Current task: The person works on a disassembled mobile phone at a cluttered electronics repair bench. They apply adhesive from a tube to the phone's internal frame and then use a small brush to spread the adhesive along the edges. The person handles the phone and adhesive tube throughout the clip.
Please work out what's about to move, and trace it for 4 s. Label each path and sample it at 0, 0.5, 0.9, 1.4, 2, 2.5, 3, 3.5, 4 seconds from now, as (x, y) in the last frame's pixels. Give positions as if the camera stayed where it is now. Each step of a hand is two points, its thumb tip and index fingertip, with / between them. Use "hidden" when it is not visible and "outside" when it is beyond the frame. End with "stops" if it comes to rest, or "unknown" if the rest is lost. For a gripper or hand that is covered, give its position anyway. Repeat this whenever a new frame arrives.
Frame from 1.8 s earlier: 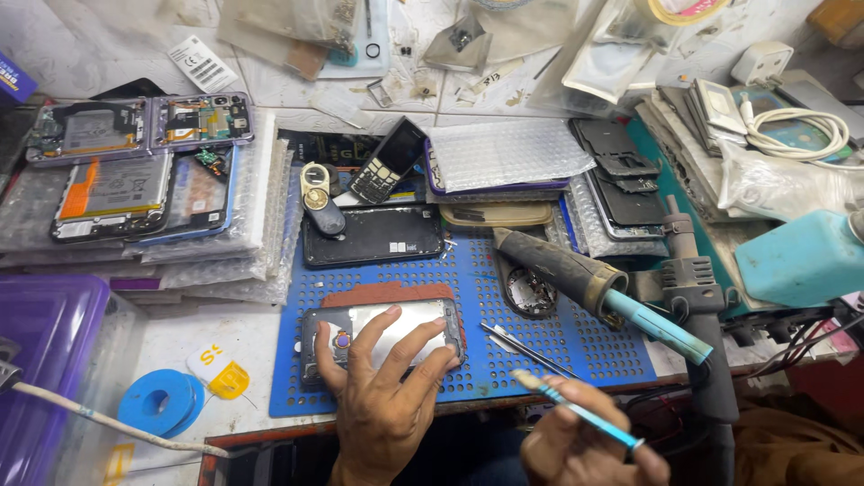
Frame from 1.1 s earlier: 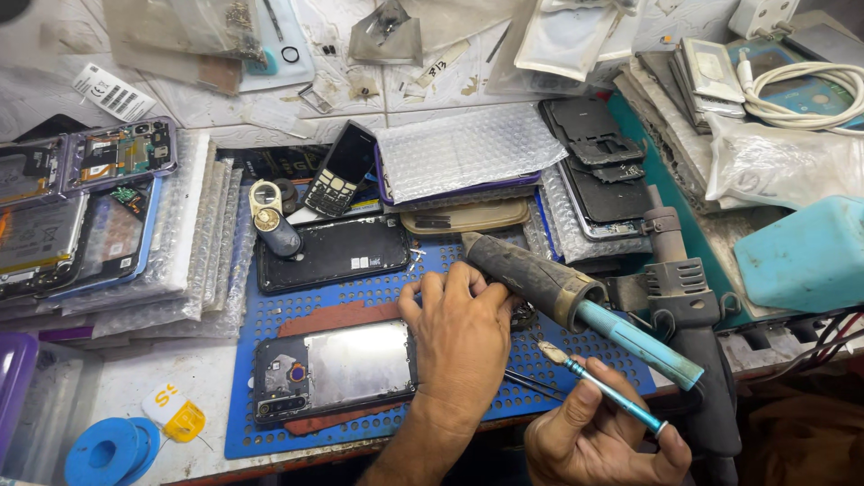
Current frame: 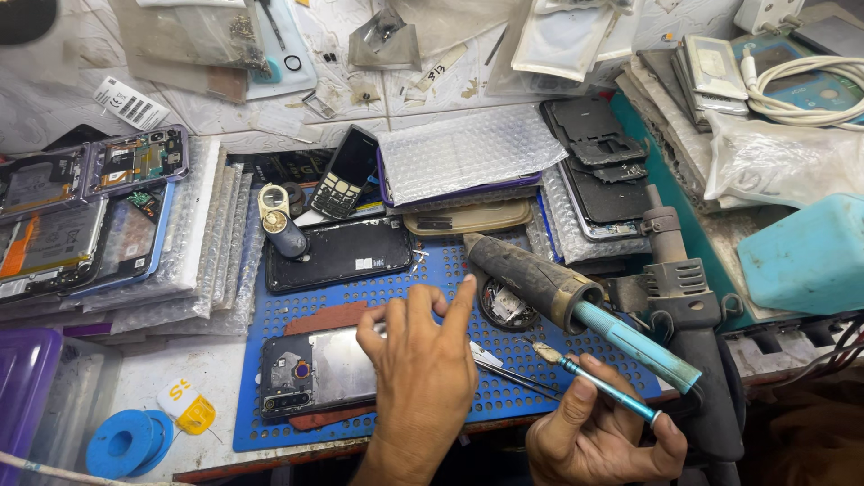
small blue-handled brush: (597, 382) (581, 362) (555, 343) (576, 355) (561, 364) (547, 359) (553, 359) (543, 372) (528, 377)
left hand: (462, 331)/(474, 289) (469, 336)/(490, 303) (447, 370)/(448, 336) (477, 382)/(452, 354) (489, 396)/(467, 375) (464, 388)/(457, 382) (472, 361)/(462, 364) (488, 372)/(469, 375) (474, 389)/(456, 390)
right hand: (590, 376)/(658, 410) (573, 359)/(636, 387) (544, 346)/(606, 350) (560, 354)/(630, 355) (561, 369)/(624, 349) (549, 361)/(614, 345) (550, 362)/(613, 356) (545, 372)/(602, 352) (528, 381)/(589, 355)

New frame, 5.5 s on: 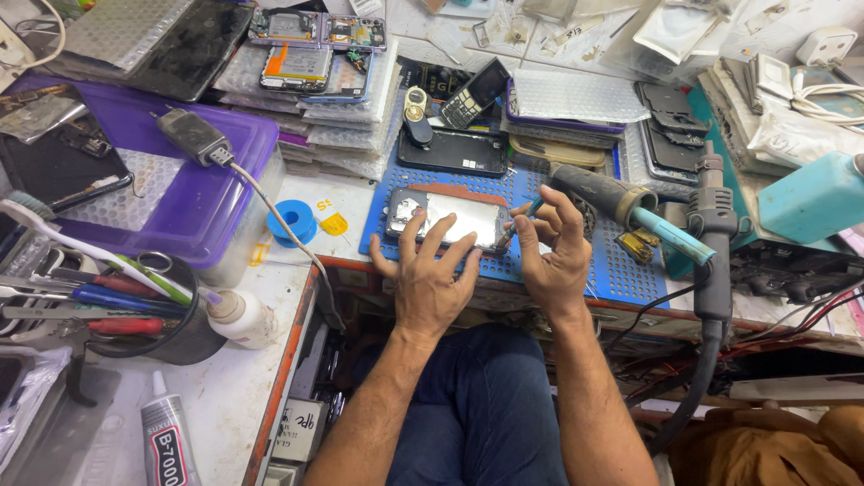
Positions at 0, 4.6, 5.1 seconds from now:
right hand: (517, 221)/(544, 188) outside/(778, 97) (592, 285)/(590, 243)

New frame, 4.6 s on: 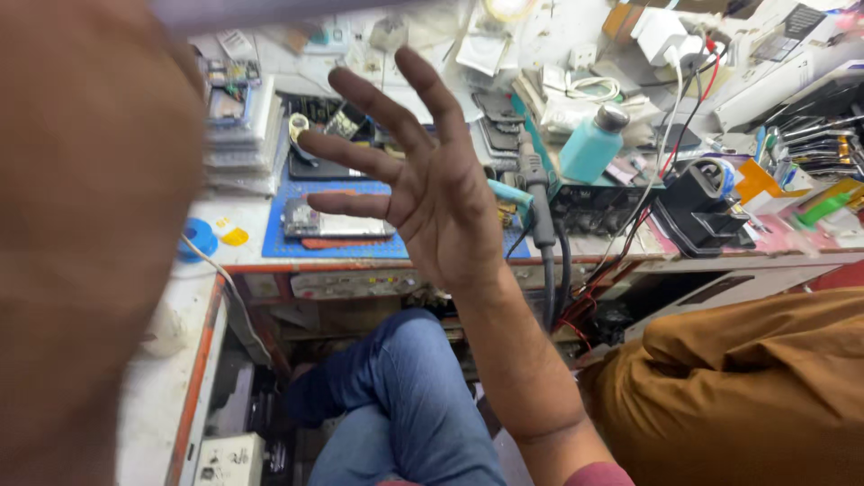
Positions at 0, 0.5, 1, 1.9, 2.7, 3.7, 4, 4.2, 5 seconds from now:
white plastic case with green and red-dotted insert: hidden (413, 247) (381, 368) (403, 423) (405, 433) (382, 425) (408, 431) (412, 427) (414, 420)
clear plastic case lid: hidden (407, 245) (351, 349) (378, 410) (383, 415) (424, 418) (427, 402) stops
right hand: (465, 161)/(418, 64) (419, 235)/(421, 211) (401, 304)/(410, 271) (405, 356)/(405, 343) (400, 367)/(403, 352) (436, 373)/(436, 358) (433, 385)/(431, 359) (419, 415)/(416, 379) (442, 399)/(453, 363)

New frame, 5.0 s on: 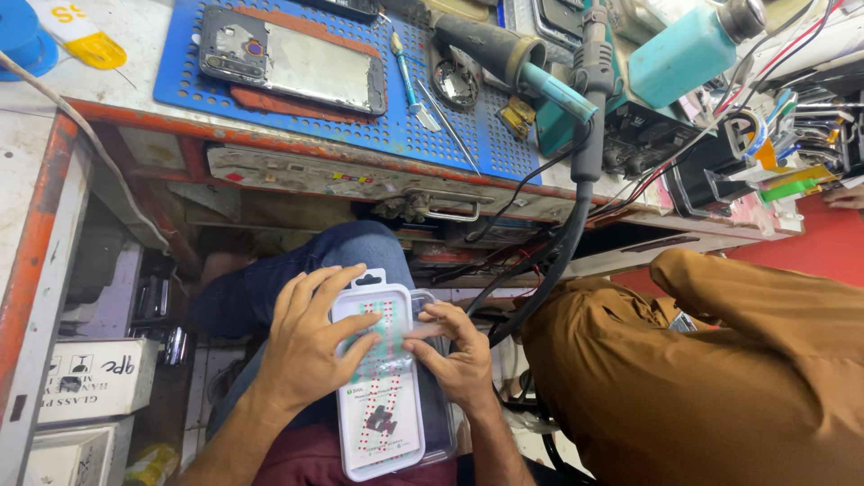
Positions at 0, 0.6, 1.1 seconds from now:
left hand: (375, 342)/(376, 316) (374, 334)/(362, 325) (285, 266)/(297, 251)
right hand: (410, 346)/(430, 305) (426, 342)/(437, 318) (387, 348)/(417, 279)

